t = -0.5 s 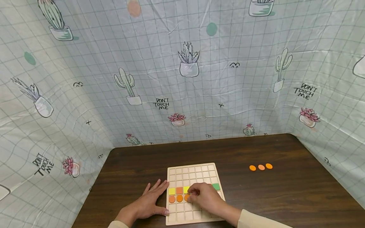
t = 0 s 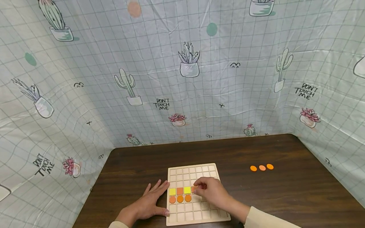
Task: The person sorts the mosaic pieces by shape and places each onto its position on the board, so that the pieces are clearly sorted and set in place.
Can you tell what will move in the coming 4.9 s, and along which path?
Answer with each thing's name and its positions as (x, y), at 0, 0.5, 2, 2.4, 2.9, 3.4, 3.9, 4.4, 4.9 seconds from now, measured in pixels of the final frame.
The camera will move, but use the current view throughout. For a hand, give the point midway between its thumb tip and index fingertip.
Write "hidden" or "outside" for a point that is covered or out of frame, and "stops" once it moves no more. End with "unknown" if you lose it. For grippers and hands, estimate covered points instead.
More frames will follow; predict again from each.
orange round mosaic piece: (270, 167) (270, 167) (270, 167) (270, 167) (270, 166) (271, 167) (274, 166) (267, 166) (254, 166)
right hand: (194, 188) (210, 176) (261, 161) (268, 162) (268, 164) (269, 166) (271, 163) (265, 162) (253, 165)

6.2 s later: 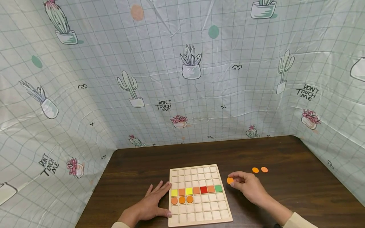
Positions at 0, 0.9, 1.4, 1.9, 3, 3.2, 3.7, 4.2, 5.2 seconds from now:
orange round mosaic piece: (230, 181) (220, 187) (210, 189) (202, 194) (197, 199) stops
right hand: (230, 180) (220, 186) (211, 189) (202, 192) (198, 198) (198, 198) (198, 198) (199, 195) (226, 176)

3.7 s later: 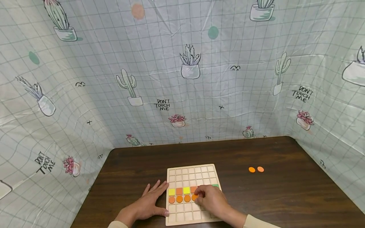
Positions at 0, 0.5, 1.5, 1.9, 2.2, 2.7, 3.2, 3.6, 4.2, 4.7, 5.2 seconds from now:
right hand: (196, 197) (197, 194) (224, 175) (232, 173) (236, 171) (244, 169) (258, 164) (260, 166) stops

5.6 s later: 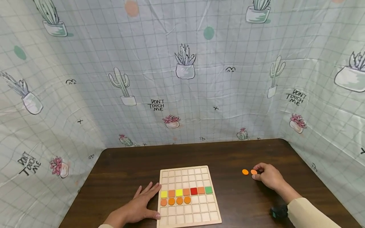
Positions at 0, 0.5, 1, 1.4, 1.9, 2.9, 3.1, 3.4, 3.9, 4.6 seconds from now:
peach round mosaic piece: (254, 172) (254, 172) (258, 168) (255, 168) (250, 168) (232, 172) (227, 173) (221, 176) (208, 182) (199, 191)
right hand: (253, 171) (254, 170) (257, 167) (254, 166) (249, 167) (232, 170) (228, 171) (222, 174) (209, 181) (200, 189)

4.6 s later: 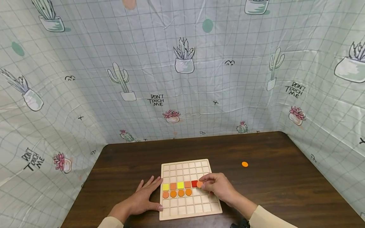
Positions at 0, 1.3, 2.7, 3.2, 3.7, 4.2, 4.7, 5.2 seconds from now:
peach round mosaic piece: (200, 184) (195, 191) stops
right hand: (201, 182) (196, 189) (199, 183) (212, 172) (230, 164) (241, 162) (244, 162) (244, 163)

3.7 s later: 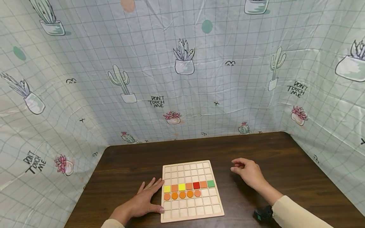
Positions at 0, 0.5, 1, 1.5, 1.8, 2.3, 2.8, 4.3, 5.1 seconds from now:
orange round mosaic piece: (247, 165) (247, 165) (247, 165) (247, 165) (246, 165) (247, 162) (244, 164) (213, 181) (205, 190)
right hand: (232, 165) (243, 163) (246, 163) (246, 164) (246, 164) (247, 162) (244, 163) (213, 180) (206, 190)

